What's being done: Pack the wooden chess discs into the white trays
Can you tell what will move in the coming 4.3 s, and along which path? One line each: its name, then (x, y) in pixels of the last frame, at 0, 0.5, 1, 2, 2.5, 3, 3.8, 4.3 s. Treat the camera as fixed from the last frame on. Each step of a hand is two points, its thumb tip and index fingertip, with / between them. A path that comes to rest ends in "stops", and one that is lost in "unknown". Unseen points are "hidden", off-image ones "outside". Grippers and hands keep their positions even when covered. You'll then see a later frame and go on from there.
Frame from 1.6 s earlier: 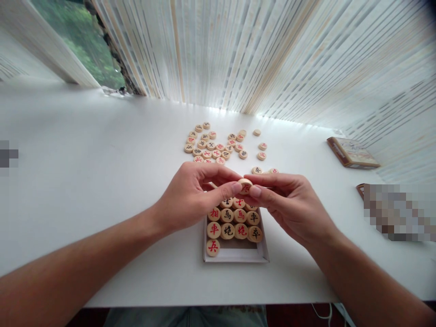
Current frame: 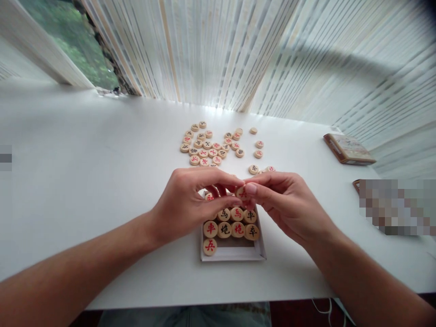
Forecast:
wooden chess disc with red 兵 character: (243, 193) (242, 189) (249, 192) (246, 195) (243, 191) (242, 188) (242, 181) (242, 187)
left hand: (245, 202)/(248, 193) (248, 203)/(244, 184) (245, 203)/(254, 191) (243, 204)/(256, 190) (245, 201)/(246, 187) (239, 195)/(241, 186) (242, 190)/(243, 178) (246, 199)/(246, 178)
right hand: (242, 194)/(241, 187) (239, 205)/(237, 183) (238, 208)/(242, 192) (241, 211)/(238, 183) (242, 212)/(242, 179) (242, 207)/(244, 184) (241, 198)/(237, 174) (244, 187)/(234, 195)

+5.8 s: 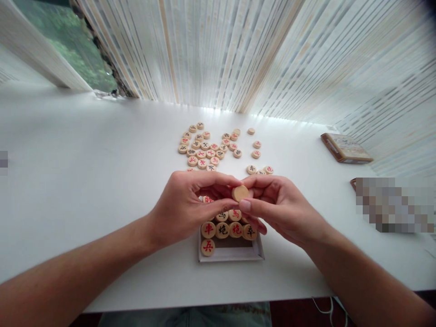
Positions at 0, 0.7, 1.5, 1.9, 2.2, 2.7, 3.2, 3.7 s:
wooden chess disc with red 兵 character: (240, 193) (241, 197) (241, 195) (240, 191) (241, 195) (238, 195) (234, 201) (216, 247)
left hand: (239, 206)/(248, 190) (245, 211)/(252, 194) (242, 201)/(251, 189) (236, 198)/(243, 193) (235, 199)/(242, 200) (238, 197)/(238, 184) (228, 183)/(232, 178) (225, 181)/(227, 177)
right hand: (236, 219)/(236, 198) (235, 212)/(243, 210) (240, 223)/(239, 201) (238, 200)/(239, 196) (232, 216)/(237, 192) (233, 204)/(233, 192) (232, 208)/(233, 204) (219, 252)/(214, 247)

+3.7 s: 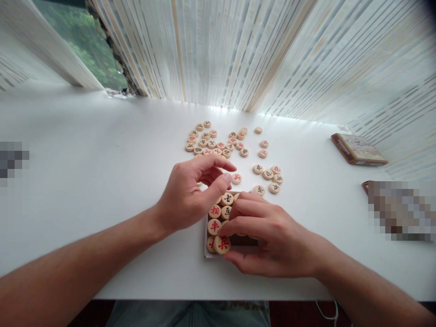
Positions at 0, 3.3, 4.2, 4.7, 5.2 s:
wooden chess disc with red 兵 character: (222, 243) hidden hidden (218, 180) (218, 180)
left hand: (233, 178)/(235, 174) (221, 181)/(214, 189) (210, 167)/(206, 182) (212, 165)/(209, 177) (211, 163)/(207, 176)

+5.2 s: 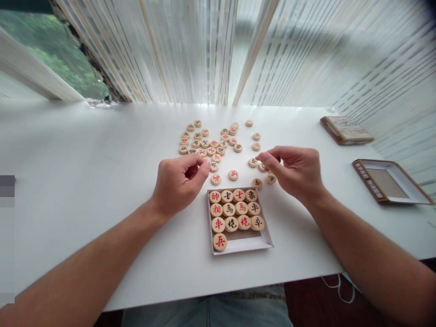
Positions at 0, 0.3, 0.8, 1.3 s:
left hand: (207, 165)/(205, 177) (202, 160)/(202, 171) stops

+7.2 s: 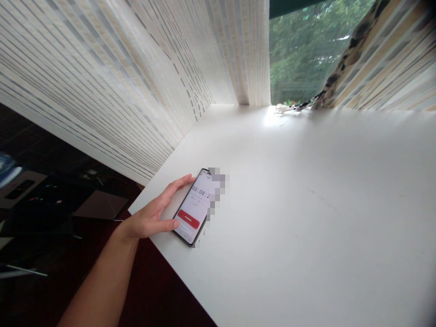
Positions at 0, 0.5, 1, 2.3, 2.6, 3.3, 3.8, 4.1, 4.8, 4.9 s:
left hand: (181, 225)/(189, 178) (175, 201)/(182, 171) unknown

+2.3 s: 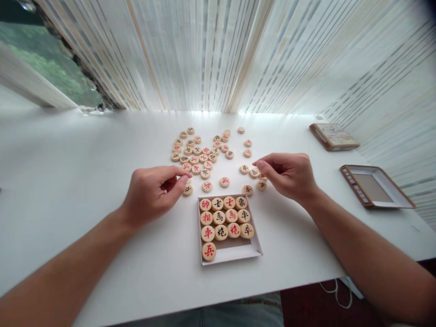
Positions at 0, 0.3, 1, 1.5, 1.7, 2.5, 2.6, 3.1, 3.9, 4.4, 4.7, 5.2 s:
wooden chess disc with black 卒 character: (245, 169) (245, 169) (245, 169) (245, 169) (245, 169) (245, 169) (245, 169) (243, 168) (221, 185) (220, 196) stops
left hand: (185, 177)/(189, 179) (186, 177)/(189, 178) (186, 178)/(190, 182) (185, 179)/(188, 181) (186, 178)/(186, 183) (187, 180)/(188, 184) (189, 180)/(189, 183) (202, 180)/(204, 184) (227, 190)/(230, 183) (219, 199)/(229, 191) (221, 199)/(227, 187) (224, 205)/(222, 184)
right hand: (257, 163)/(255, 171) (257, 164)/(257, 173) (262, 177)/(251, 181) (270, 165)/(258, 168) (270, 172)/(261, 176) (247, 172)/(243, 164) (246, 172)/(241, 165) (244, 174)/(245, 169) (223, 198)/(221, 185) (220, 199)/(220, 193) (222, 195)/(217, 182) (215, 217)/(217, 189)

